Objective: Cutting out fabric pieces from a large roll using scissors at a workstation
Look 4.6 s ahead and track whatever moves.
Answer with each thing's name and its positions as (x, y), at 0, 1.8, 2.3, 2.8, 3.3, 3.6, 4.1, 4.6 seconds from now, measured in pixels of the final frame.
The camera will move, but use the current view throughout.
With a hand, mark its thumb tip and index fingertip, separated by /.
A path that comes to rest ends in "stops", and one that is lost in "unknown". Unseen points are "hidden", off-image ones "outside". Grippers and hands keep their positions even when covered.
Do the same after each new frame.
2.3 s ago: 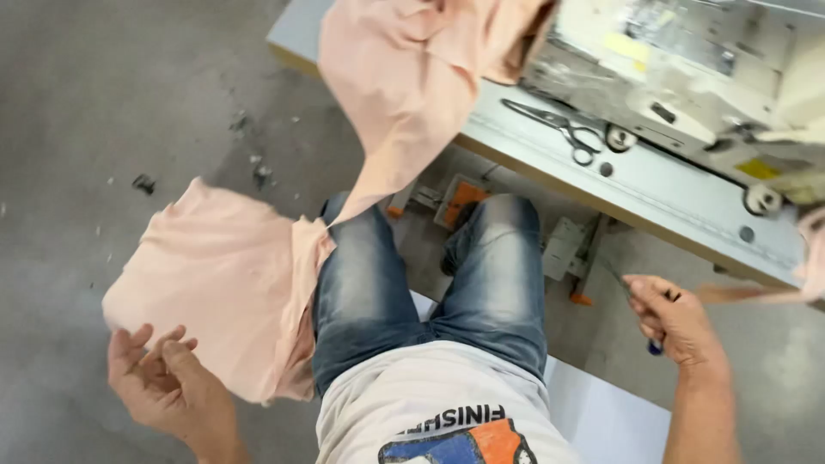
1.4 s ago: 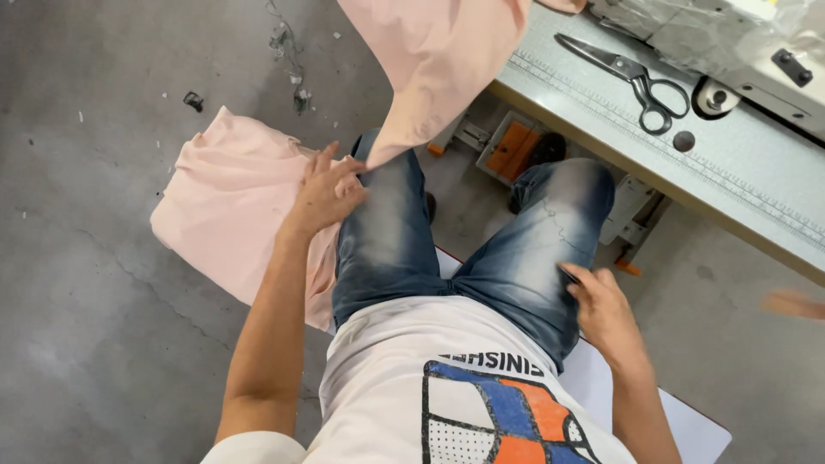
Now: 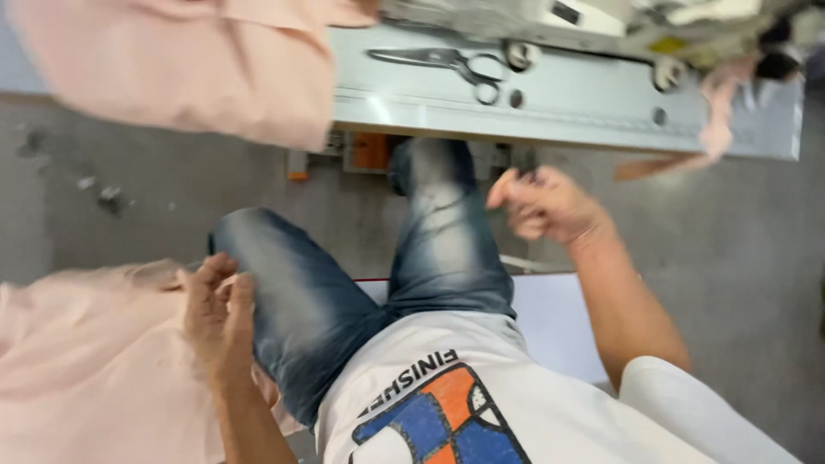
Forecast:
blue thread snips: (526, 183) hidden (702, 279) (680, 177) (624, 93) (622, 101) stops
pink fabric piece: (193, 71) (193, 71) (193, 71) (193, 71) (195, 56) (147, 127) (130, 73) (107, 78)
left hand: (241, 280)/(224, 261) (314, 235)/(310, 221) (298, 229)/(290, 220) (295, 214)/(274, 193) (228, 161)/(229, 131) (112, 260)/(120, 226) (222, 216)/(148, 225) (197, 120)/(198, 124)
right hand: (507, 191)/(495, 206) (645, 360)/(655, 333) (692, 269)/(678, 259) (676, 182)/(678, 163) (631, 101)/(635, 78) (473, 125)/(452, 119) (232, 94)/(223, 82) (242, 109)/(223, 99)

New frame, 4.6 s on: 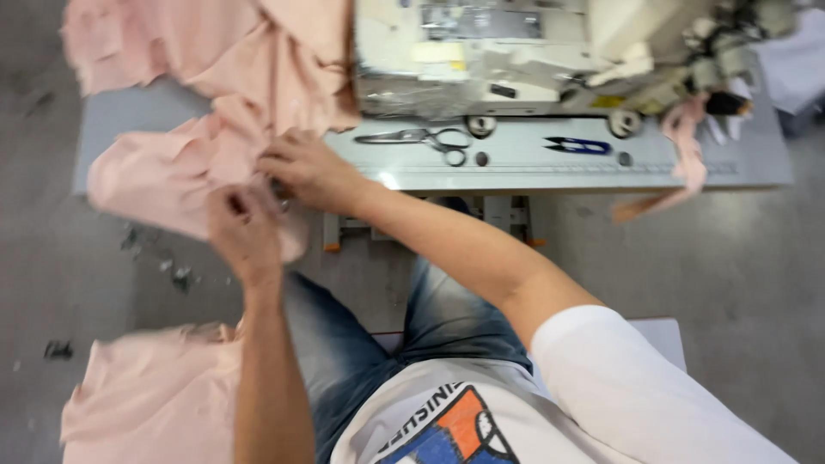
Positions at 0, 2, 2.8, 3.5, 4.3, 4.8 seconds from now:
pink fabric piece: (187, 174) outside outside (7, 356) outside (161, 425)
pink fabric piece: hidden hidden (207, 199) hidden hidden (231, 185)
left hand: (240, 192)/(240, 195) outside outside outside unknown
right hand: (268, 179)/(255, 173) (73, 317)/(63, 338) (229, 339)/(235, 349) outside (106, 301)/(111, 308) (278, 269)/(270, 263)

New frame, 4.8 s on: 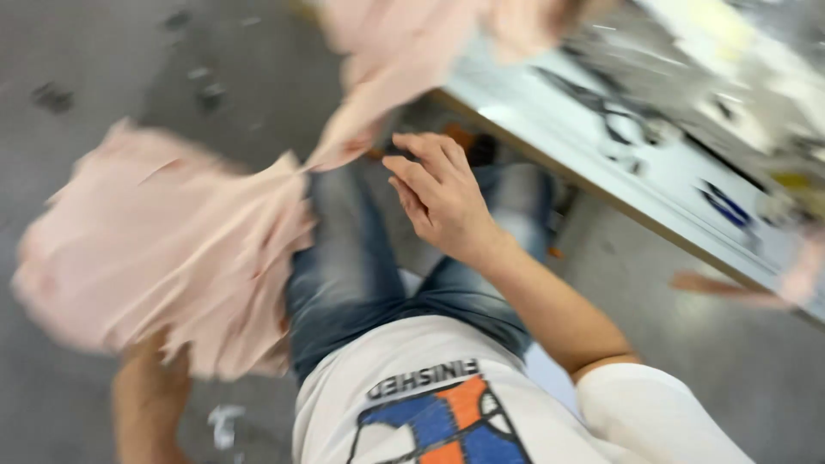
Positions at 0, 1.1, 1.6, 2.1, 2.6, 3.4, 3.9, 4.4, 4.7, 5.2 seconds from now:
blue thread snips: (724, 205) (692, 222) (330, 236) (330, 228) (409, 200) hidden hidden (629, 190) (701, 182) (714, 190)
pink fabric piece: (161, 245) (173, 227) (144, 256) (152, 254) (158, 258) (158, 258) hidden hidden hidden hidden
pink fabric piece: (387, 58) (387, 58) (387, 58) (387, 58) (387, 58) (86, 121) (72, 272) (207, 235) (218, 224) (141, 262)
pink fabric piece: hidden hidden hidden hidden hidden hidden (352, 51) (334, 17) (340, 7) (338, 47)
left hand: (192, 345)/(175, 325) (313, 209)/(311, 199) (303, 221)/(305, 223) (303, 221)/(309, 223) (366, 183)/(288, 141) outside (183, 391)/(161, 347) (274, 195)/(253, 161) (321, 168)/(318, 180) (312, 199)/(310, 193)
right hand: (397, 180)/(390, 168) (674, 235)/(663, 229) (318, 220)/(324, 240) (303, 215)/(312, 240) (380, 201)/(373, 214) outside/(367, 8) (310, 181)/(275, 182) (646, 218)/(627, 178) (707, 205)/(714, 173) (604, 160)/(611, 114)

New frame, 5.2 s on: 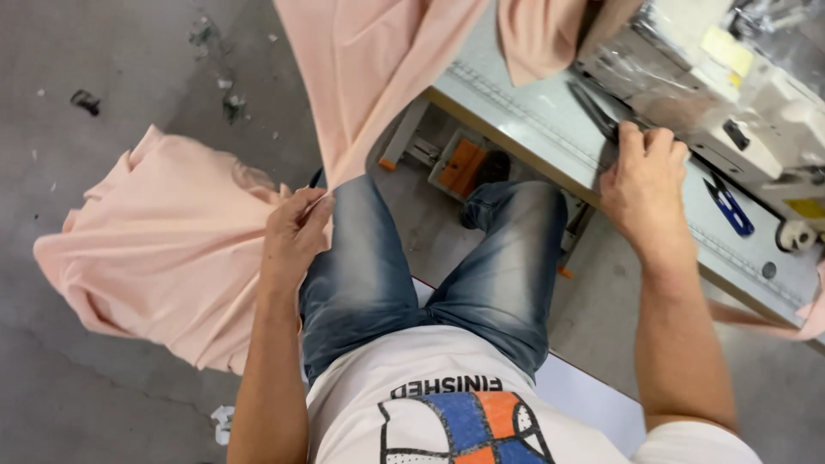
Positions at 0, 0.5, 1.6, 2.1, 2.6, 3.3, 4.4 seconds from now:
large black-handled scissors: (611, 129) (441, 262) (378, 205) (420, 61) (321, 59) (310, 195) (373, 211)
pink fabric piece: (174, 251) (147, 264) (78, 360) (78, 360) (78, 360) hidden hidden
pink fabric piece: (367, 58) (367, 58) (367, 58) (312, 158) outside (119, 297) (141, 328)
pink fabric piece: hidden hidden hidden hidden hidden (389, 65) (412, 28)
left hand: (334, 201)/(331, 195) (332, 204)/(331, 205) (317, 105)/(339, 108) (182, 239)/(198, 179) outside (318, 218)/(297, 192) (315, 163)/(303, 143)
right hand: (620, 174)/(628, 129) (466, 295)/(428, 241) (383, 249)/(354, 209) (455, 118)/(418, 70) (246, 83)/(261, 87) (327, 225)/(310, 199) (363, 258)/(352, 217)

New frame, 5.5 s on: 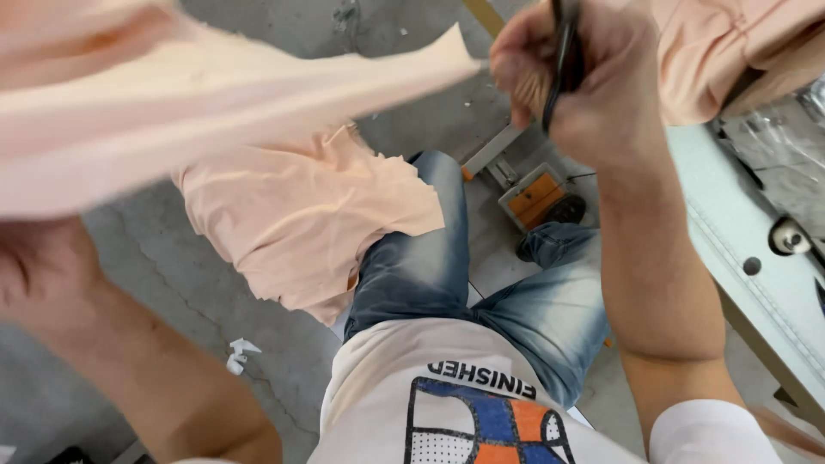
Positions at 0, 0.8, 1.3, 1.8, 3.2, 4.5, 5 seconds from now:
large black-handled scissors: (565, 52) (453, 167) (469, 196) (532, 167) (449, 146) (492, 194) (572, 12)
pink fabric piece: (168, 110) (279, 179) (285, 187) (274, 193) hidden hidden hidden
pink fabric piece: hidden (552, 56) (551, 44) (561, 28) (296, 181) (352, 252) (352, 252)
pink fabric piece: hidden hidden hidden hidden (513, 63) outside (366, 133)
left hand: outside (446, 187)/(443, 156) (443, 181)/(436, 192) (500, 93)/(508, 98) (267, 267)/(224, 264) (456, 69)/(477, 102) (276, 161)/(240, 124)
right hand: (489, 57)/(500, 64) (453, 205)/(447, 161) (453, 234)/(444, 184) (511, 207)/(514, 152) (441, 175)/(443, 170) (483, 240)/(470, 188) (566, 75)/(567, 10)

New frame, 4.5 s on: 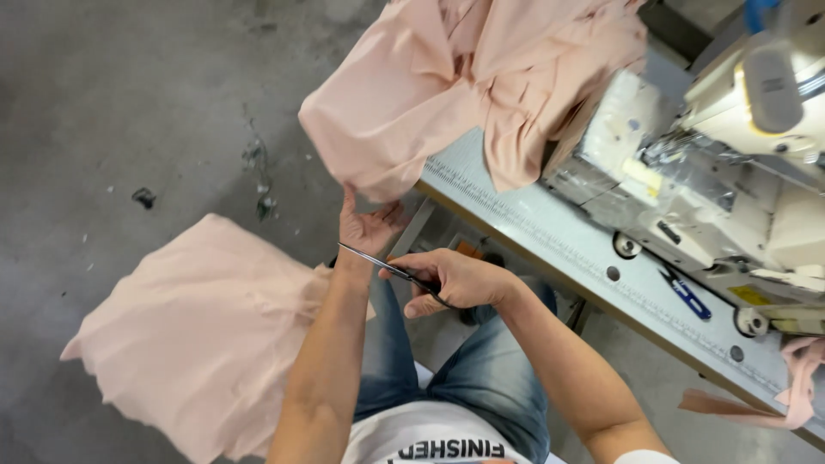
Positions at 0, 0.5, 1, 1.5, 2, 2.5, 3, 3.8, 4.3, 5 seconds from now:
large black-handled scissors: (400, 272) (408, 135) (397, 165) (357, 250) (381, 297) (398, 287) (515, 180) (373, 192) (361, 186) (390, 271)
pink fabric piece: (380, 116) (271, 252) (141, 311) (204, 311) (197, 313) (201, 315) (201, 315) (201, 315) (201, 315) hidden
pink fabric piece: hidden (489, 53) (475, 116) (453, 162) (449, 149) (449, 149) (411, 192) (146, 326) (108, 321) (198, 319)
pink fabric piece: hidden hidden hidden hidden hidden hidden hidden (467, 110) (410, 145) (403, 167)
left hand: (350, 182)/(377, 201) (197, 295)/(158, 272) outside (288, 312)/(245, 297) (350, 286)/(348, 283) (361, 234)/(342, 231) (336, 259)/(362, 249) outside unknown
right hand: (403, 312)/(381, 271) (421, 173)/(404, 134) (358, 196)/(370, 183) (359, 273)/(358, 266) (387, 326)/(369, 299) (392, 326)/(380, 291) (470, 196)/(495, 181) (410, 212)/(375, 211) (331, 220)/(332, 210) (391, 320)/(378, 268)

